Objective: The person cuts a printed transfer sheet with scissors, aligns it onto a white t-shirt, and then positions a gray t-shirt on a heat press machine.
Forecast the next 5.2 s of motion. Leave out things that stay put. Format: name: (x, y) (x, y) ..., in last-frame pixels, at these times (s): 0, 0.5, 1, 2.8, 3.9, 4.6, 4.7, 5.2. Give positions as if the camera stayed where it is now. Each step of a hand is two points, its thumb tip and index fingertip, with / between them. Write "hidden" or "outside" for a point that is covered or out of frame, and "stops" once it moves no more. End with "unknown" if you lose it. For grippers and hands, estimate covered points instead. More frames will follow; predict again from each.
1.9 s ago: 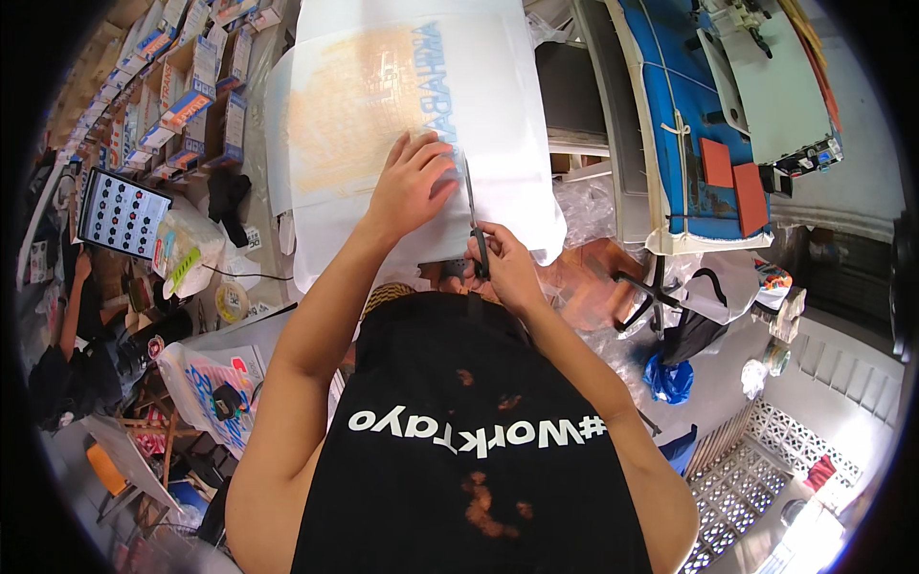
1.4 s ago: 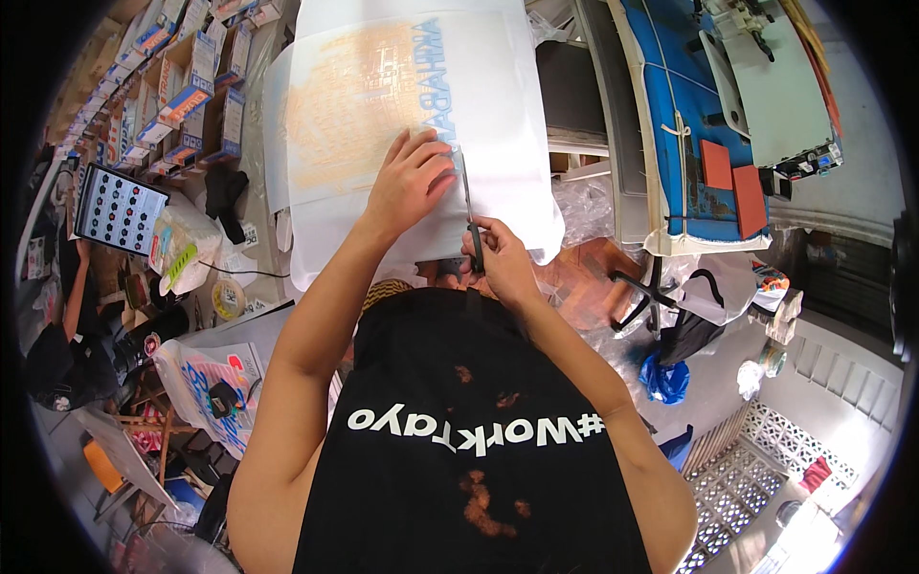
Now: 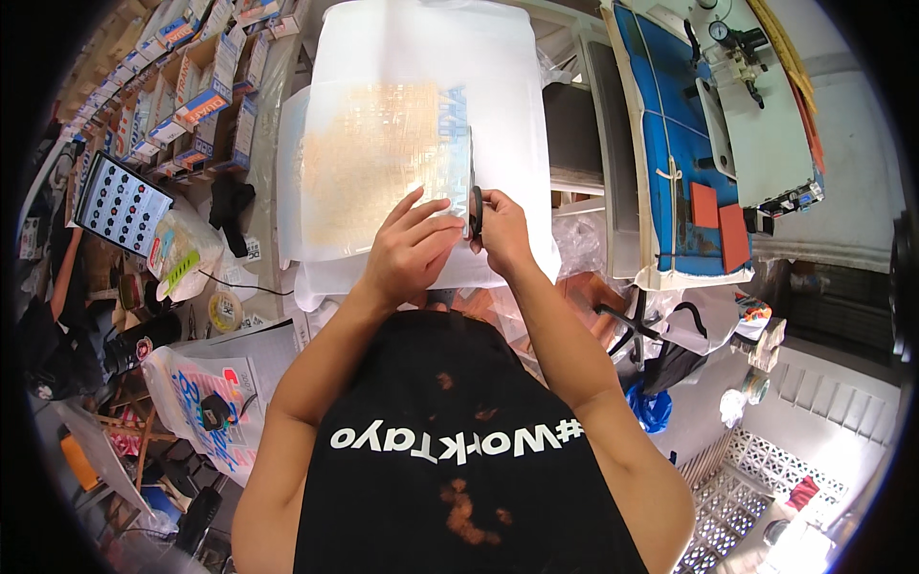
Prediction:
black-handled scissors: (474, 189) (475, 145) (573, 171) (576, 215) (575, 219) (574, 214) (573, 212) (569, 208)
Akihabara printed transfer sheet: (376, 166) (373, 179) (407, 153) (394, 142) stops
left hand: (450, 236)/(455, 234) (438, 272)/(442, 259) (412, 213)/(390, 191) (107, 202)/(92, 188) (119, 199)/(97, 178) (156, 223)/(153, 222) (160, 230)/(157, 229) (170, 220)/(167, 223)
right hand: (471, 196)/(465, 201) (464, 149)/(463, 155) (567, 183)/(576, 164) (563, 235)/(577, 214) (563, 236)/(576, 215) (560, 232)/(572, 212) (558, 231)/(571, 210) (555, 220)/(567, 208)

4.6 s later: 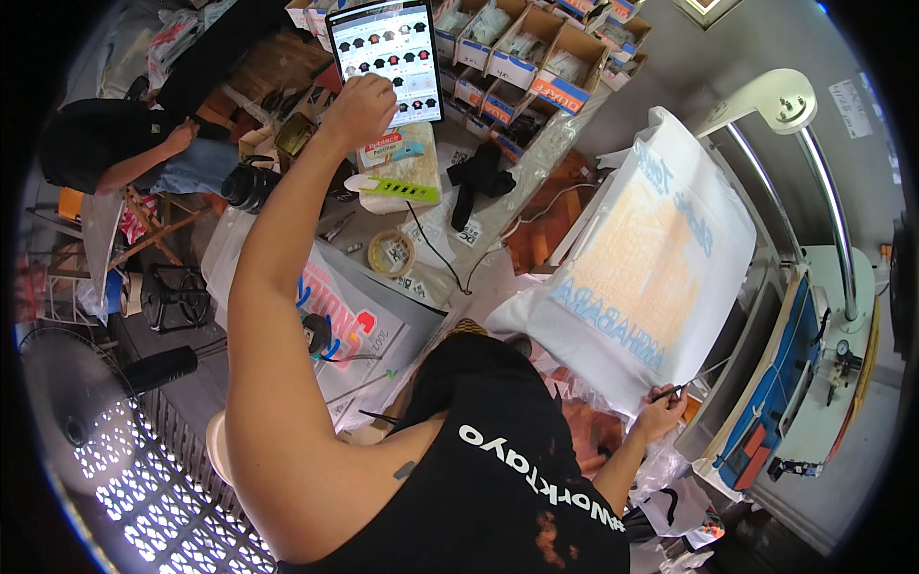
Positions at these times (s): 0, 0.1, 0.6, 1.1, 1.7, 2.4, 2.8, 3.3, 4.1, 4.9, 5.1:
black-handled scissors: (684, 387) (685, 386) (684, 381) (683, 378) (631, 416) (622, 404) (619, 403) (624, 399) (641, 380) (681, 330) (690, 321)
Akihabara printed transfer sheet: (642, 260) (642, 260) (642, 260) (642, 260) (627, 257) (642, 273) (644, 275) (652, 284) (657, 305) (670, 338) (678, 343)
left hand: (395, 107)/(389, 103) (392, 117)/(388, 112) (410, 120)/(400, 118) (492, 196)/(486, 190) (618, 361)/(633, 350) (632, 361)/(640, 361) (631, 361)/(640, 362) (639, 370)/(650, 371) (647, 383)/(657, 384) (631, 420)/(646, 421) (641, 411)/(653, 413)
right hand: (667, 392)/(682, 384) (668, 391)/(683, 383) (671, 383)/(682, 380) (668, 383)/(680, 377) (621, 426)/(629, 412) (616, 413)/(616, 399) (614, 412)/(613, 399) (621, 405)/(617, 392) (636, 387)/(633, 375) (678, 331)/(672, 325) (682, 326)/(680, 318)

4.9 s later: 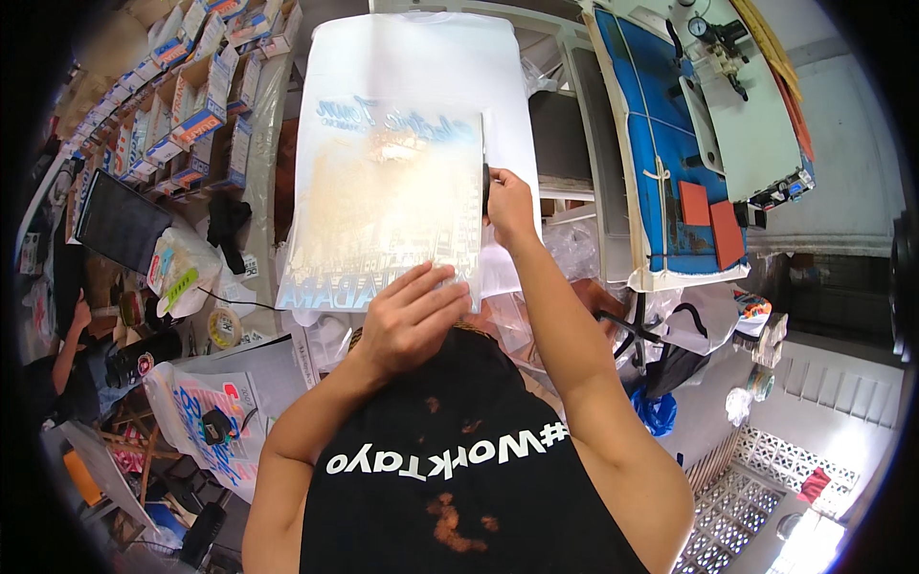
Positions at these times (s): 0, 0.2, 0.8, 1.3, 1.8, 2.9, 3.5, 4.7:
black-handled scissors: (485, 169) (491, 153) (824, 128) hidden hidden hidden hidden hidden
Akihabara printed transfer sheet: (388, 204) (382, 204) (403, 153) (388, 148) (394, 143) (400, 149) (400, 149) (408, 130)
left hand: (447, 310)/(462, 299) (432, 297)/(440, 290) (329, 211)/(324, 209) (326, 216)/(319, 212) (335, 217)/(331, 199) (316, 231)/(312, 231) (327, 263)/(314, 245) (358, 214)/(348, 184)
right hand: (479, 174)/(474, 173) (484, 165)/(482, 159) (818, 138)/(825, 135) (807, 122)/(814, 115) (485, 213)/(497, 185) (549, 207)/(556, 205) (549, 214)/(555, 219) (479, 206)/(487, 181)

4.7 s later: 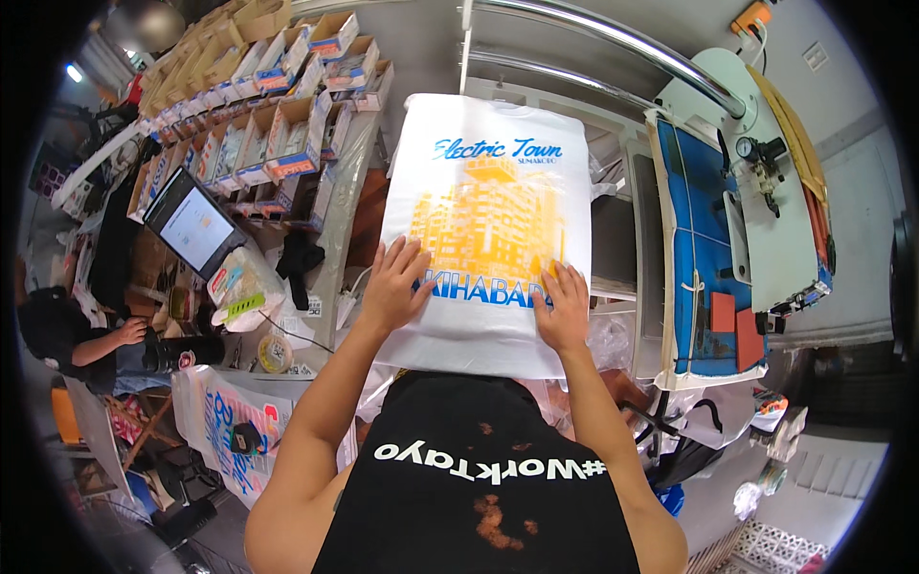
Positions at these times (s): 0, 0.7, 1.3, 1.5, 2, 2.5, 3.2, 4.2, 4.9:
right hand: (536, 297)/(546, 276) (549, 294)/(555, 273) (537, 296)/(549, 275) (537, 298)/(548, 276) (537, 298)/(549, 277) (536, 297)/(548, 276) (537, 297)/(547, 276) (613, 316)/(607, 311) (627, 319)/(624, 315)

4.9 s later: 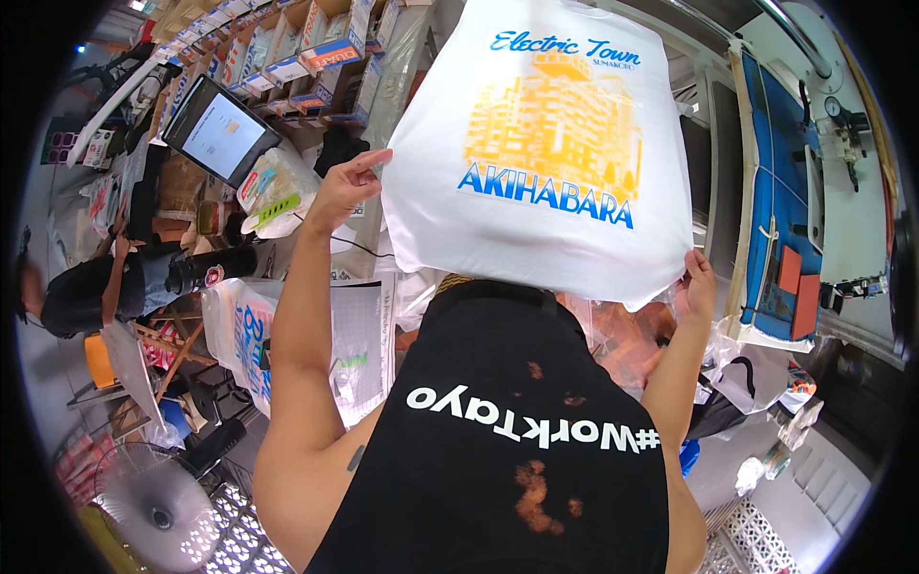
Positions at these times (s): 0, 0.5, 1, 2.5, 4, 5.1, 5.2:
left hand: (379, 190)/(389, 156) (382, 176)/(387, 157) (404, 175)/(409, 159) (399, 170)/(414, 168) (394, 39)/(406, 36) (434, 103)/(430, 90) (440, 121)/(439, 107)
right hand: (691, 251)/(688, 246) (692, 253)/(687, 246) (667, 240)/(673, 234) (671, 234)/(659, 230) (689, 98)/(681, 94) (668, 144)/(681, 128) (660, 160)/(672, 143)

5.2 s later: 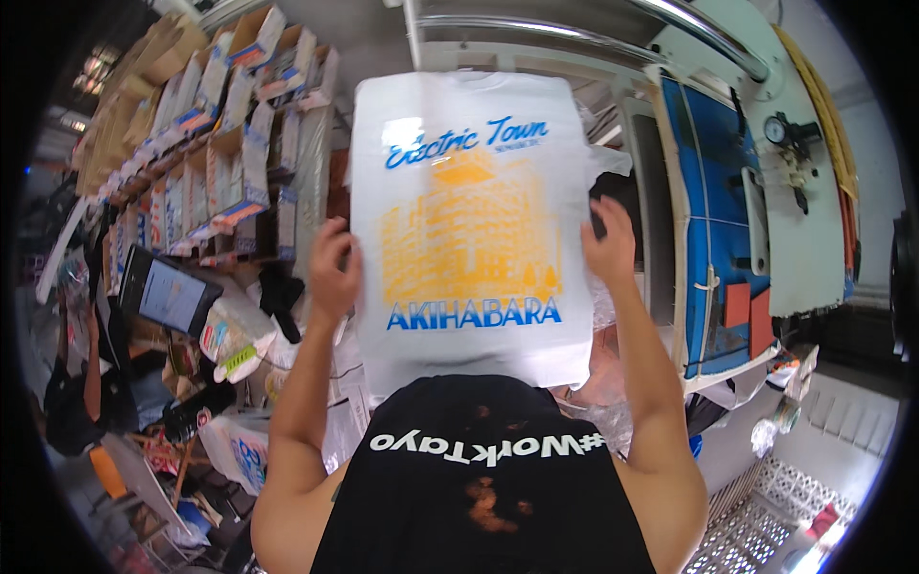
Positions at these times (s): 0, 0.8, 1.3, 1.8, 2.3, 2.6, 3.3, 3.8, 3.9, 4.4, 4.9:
blue heat press head: (750, 230) (750, 230) (750, 230) (750, 230) (750, 230) (750, 205) (689, 222) (552, 262) (504, 260) (515, 254) (515, 254)
left hand: (358, 253)/(353, 239) (397, 313)/(395, 294) (343, 197)/(364, 200) (321, 164)/(335, 157) (342, 225)/(340, 219) (393, 315)/(388, 305) (398, 311)/(394, 306) (329, 314)/(329, 313) (318, 343)/(318, 342) (450, 429)/(449, 424) (486, 455)/(477, 449)
right hand: (584, 229)/(594, 207) (538, 309)/(549, 286) (583, 193)/(574, 198) (613, 145)/(605, 140) (709, 221)/(717, 214) (785, 291)/(791, 299) (709, 315)/(730, 308) (543, 354)/(668, 344) (504, 358)/(626, 346) (500, 299)/(608, 262) (509, 391)/(520, 377)

